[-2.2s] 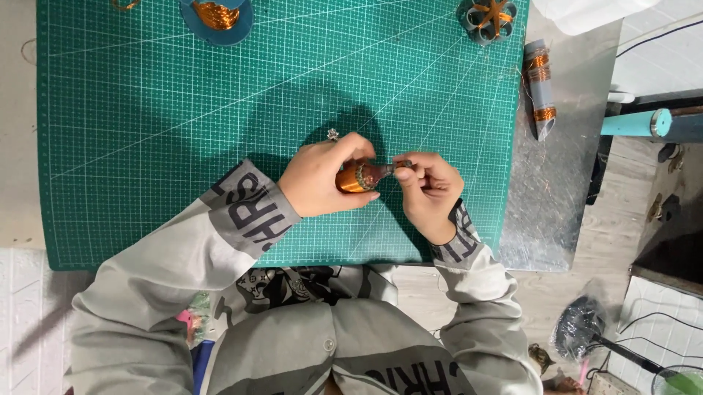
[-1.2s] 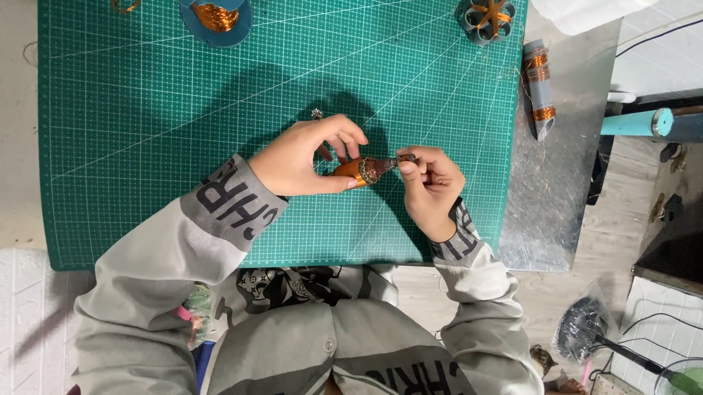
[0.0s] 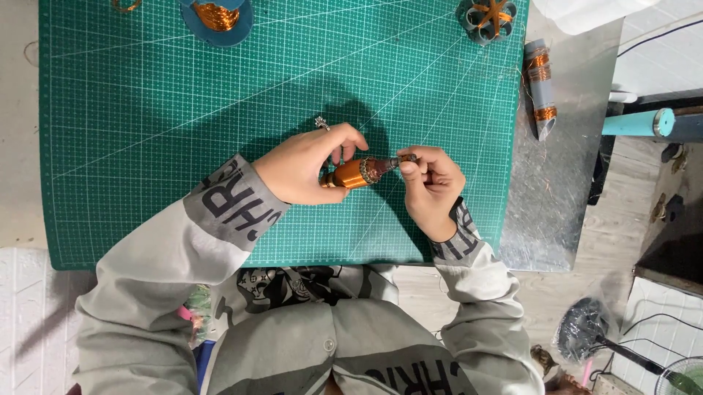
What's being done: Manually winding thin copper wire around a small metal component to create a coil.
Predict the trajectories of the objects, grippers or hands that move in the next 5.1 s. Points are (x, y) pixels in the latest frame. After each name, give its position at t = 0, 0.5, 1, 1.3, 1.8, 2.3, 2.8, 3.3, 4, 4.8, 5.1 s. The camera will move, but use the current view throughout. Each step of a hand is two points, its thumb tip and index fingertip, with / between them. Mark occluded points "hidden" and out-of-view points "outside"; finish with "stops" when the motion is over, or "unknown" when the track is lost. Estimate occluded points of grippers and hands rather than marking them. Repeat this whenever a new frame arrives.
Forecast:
copper-wound metal component: (364, 171) (364, 171) (355, 170) (355, 169) (358, 166) (359, 166) (361, 166) (359, 165) (358, 166) (355, 176) (354, 192)
left hand: (342, 190)/(363, 148) (360, 191)/(374, 149) (354, 186)/(366, 149) (362, 181)/(344, 159) (358, 176)/(345, 154) (365, 177)/(354, 155) (369, 185)/(365, 146) (354, 174)/(342, 153) (354, 186)/(351, 155) (356, 185)/(350, 169) (347, 222)/(346, 215)
right hand: (402, 156)/(401, 153) (402, 156)/(401, 155) (389, 156)/(390, 155) (388, 156)/(391, 155) (396, 153)/(398, 151) (398, 156)/(399, 155) (398, 156)/(400, 155) (397, 152)/(399, 151) (397, 157)/(401, 154) (384, 172)/(391, 166) (387, 176)/(386, 169)

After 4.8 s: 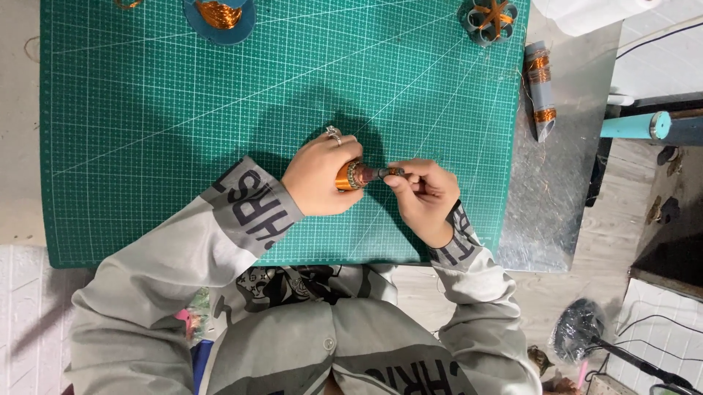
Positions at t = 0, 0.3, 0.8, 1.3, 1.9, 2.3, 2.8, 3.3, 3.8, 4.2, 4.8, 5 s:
copper-wound metal component: (356, 176) (355, 192) (348, 203) (351, 203) (357, 181) (360, 170) (360, 159) (356, 162) (359, 159) (358, 160) (361, 161) (355, 170)
left hand: (357, 185)/(351, 169) (347, 222)/(347, 214) (332, 236)/(341, 229) (334, 237)/(346, 229) (356, 198)/(371, 169) (374, 186)/(354, 160) (371, 181)/(368, 147) (356, 151)/(362, 142) (347, 167)/(371, 129) (342, 180)/(372, 130) (371, 178)/(366, 150) (364, 184)/(358, 164)
right hand: (385, 172)/(392, 166) (388, 176)/(387, 169) (387, 185)/(381, 178) (385, 193)/(380, 185) (393, 170)/(389, 168) (403, 155)/(395, 151) (406, 141)/(403, 136) (408, 136)/(404, 133) (406, 136)/(404, 133) (406, 135)/(404, 133) (406, 140)/(402, 137) (393, 151)/(393, 148)

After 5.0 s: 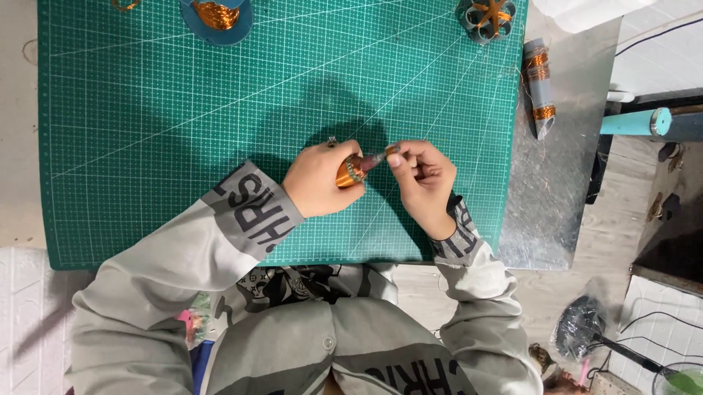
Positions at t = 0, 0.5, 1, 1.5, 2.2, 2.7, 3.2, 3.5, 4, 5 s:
copper-wound metal component: (354, 170) (357, 192) (360, 180) (358, 201) (346, 209) (348, 175) (340, 179) (340, 172) (369, 212) (374, 159)
left hand: (363, 184)/(357, 164) (366, 215)/(361, 211) (371, 196)/(363, 186) (367, 231)/(361, 224) (335, 237)/(341, 236) (358, 201)/(362, 185) (362, 150)/(374, 159) (358, 140)/(372, 163) (372, 169)/(413, 206) (401, 160)/(390, 169)
right hand: (391, 151)/(391, 148) (380, 185)/(385, 174) (394, 161)/(390, 156) (398, 175)/(390, 173) (395, 184)/(387, 181) (393, 156)/(385, 154) (385, 145)/(375, 141) (384, 141)/(375, 137) (403, 160)/(398, 159) (405, 143)/(399, 143)

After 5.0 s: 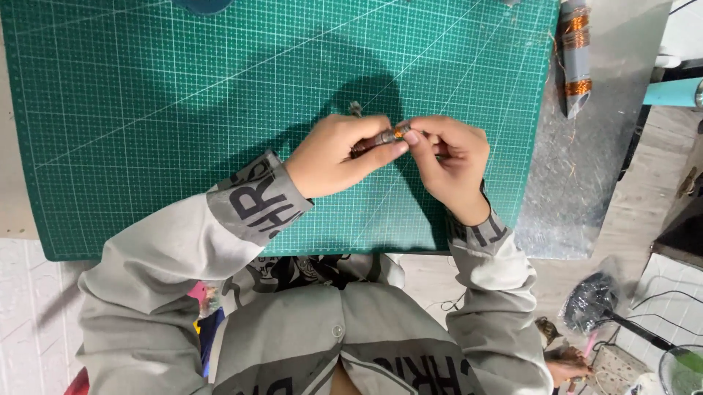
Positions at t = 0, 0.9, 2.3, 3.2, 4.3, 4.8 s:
copper-wound metal component: (371, 143) (376, 130) (374, 146) (378, 143) (347, 89) (335, 74)
thin copper wire strand: hidden (391, 126) (430, 111) hidden (386, 112) (422, 97)
left hand: (402, 146)/(389, 154) (377, 134)/(369, 117) (371, 153)/(364, 138) (371, 146)/(372, 139) (347, 104)/(343, 89) (338, 76)/(318, 79)
right hand: (408, 125)/(401, 124) (395, 116)/(395, 122) (461, 84)/(454, 93) (385, 152)/(371, 118) (408, 122)/(404, 131) (477, 108)/(467, 126)

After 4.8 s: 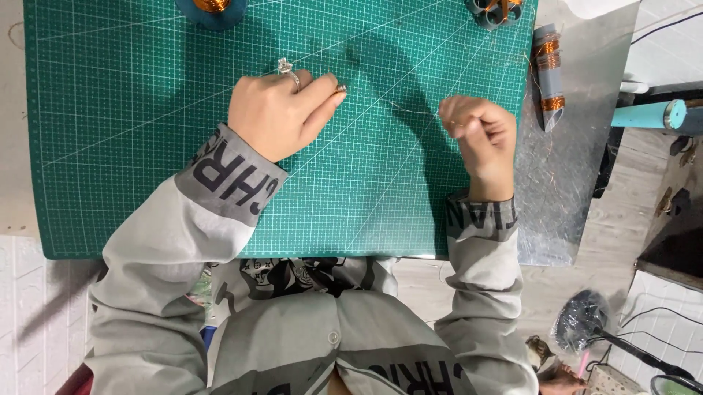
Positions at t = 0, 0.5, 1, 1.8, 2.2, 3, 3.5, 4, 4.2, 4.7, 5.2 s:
copper-wound metal component: (339, 89) (323, 77) (365, 127) (364, 133) (368, 165) (369, 171) (362, 126) (359, 148) (360, 140) (349, 117) (352, 146)
thin copper wire strand: (417, 111) (439, 100) (416, 112) (373, 133) (389, 140) (422, 123) (382, 132) (422, 117) (434, 94) (395, 132) hidden
left hand: (342, 90)/(323, 93) (328, 78)/(321, 79) (363, 132)/(361, 128) (363, 139)/(363, 129) (371, 170)/(371, 164) (375, 176)/(366, 168) (363, 136)/(360, 113) (359, 161)/(346, 144) (368, 148)/(347, 136) (356, 127)/(342, 111) (368, 152)/(363, 146)
right hand: (467, 120)/(458, 138) (460, 100)/(457, 112) (370, 148)/(374, 109) (379, 129)/(370, 135) (402, 124)/(392, 129) (440, 122)/(425, 118) (390, 127)/(389, 133) (462, 102)/(451, 108) (449, 90)/(437, 92) (442, 97)/(466, 55) (372, 153)/(365, 149)

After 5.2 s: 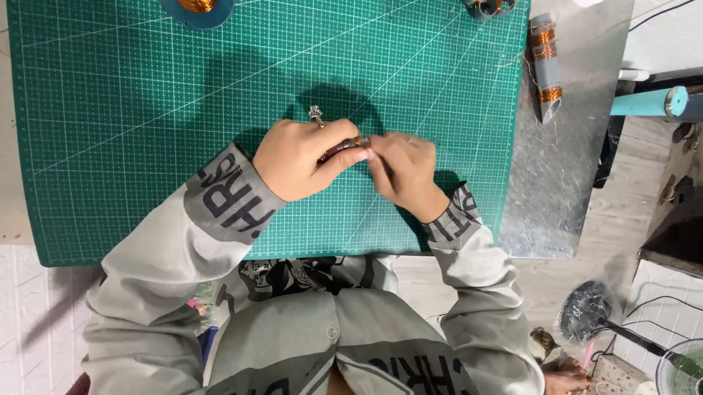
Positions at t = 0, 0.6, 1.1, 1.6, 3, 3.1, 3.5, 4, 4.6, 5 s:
copper-wound metal component: (345, 145) (360, 147) (367, 166) (352, 155) (319, 99) (326, 104) (351, 127) (358, 143) (358, 144) (344, 141)
left hand: (362, 150)/(356, 144) (368, 172)/(349, 144) (368, 193)/(373, 159) (356, 167)/(349, 153) (335, 111)/(310, 98) (340, 119)/(313, 106) (350, 131)/(342, 123) (357, 151)/(357, 137) (363, 160)/(352, 138) (350, 174)/(340, 136)
right hand: (366, 151)/(360, 147) (367, 146)/(374, 161) (390, 122)/(386, 135) (436, 115)/(424, 122) (415, 122)/(413, 139) (427, 97)/(424, 72) (364, 135)/(354, 129) (365, 138)/(368, 141) (366, 137)/(358, 143) (389, 147)/(383, 139)

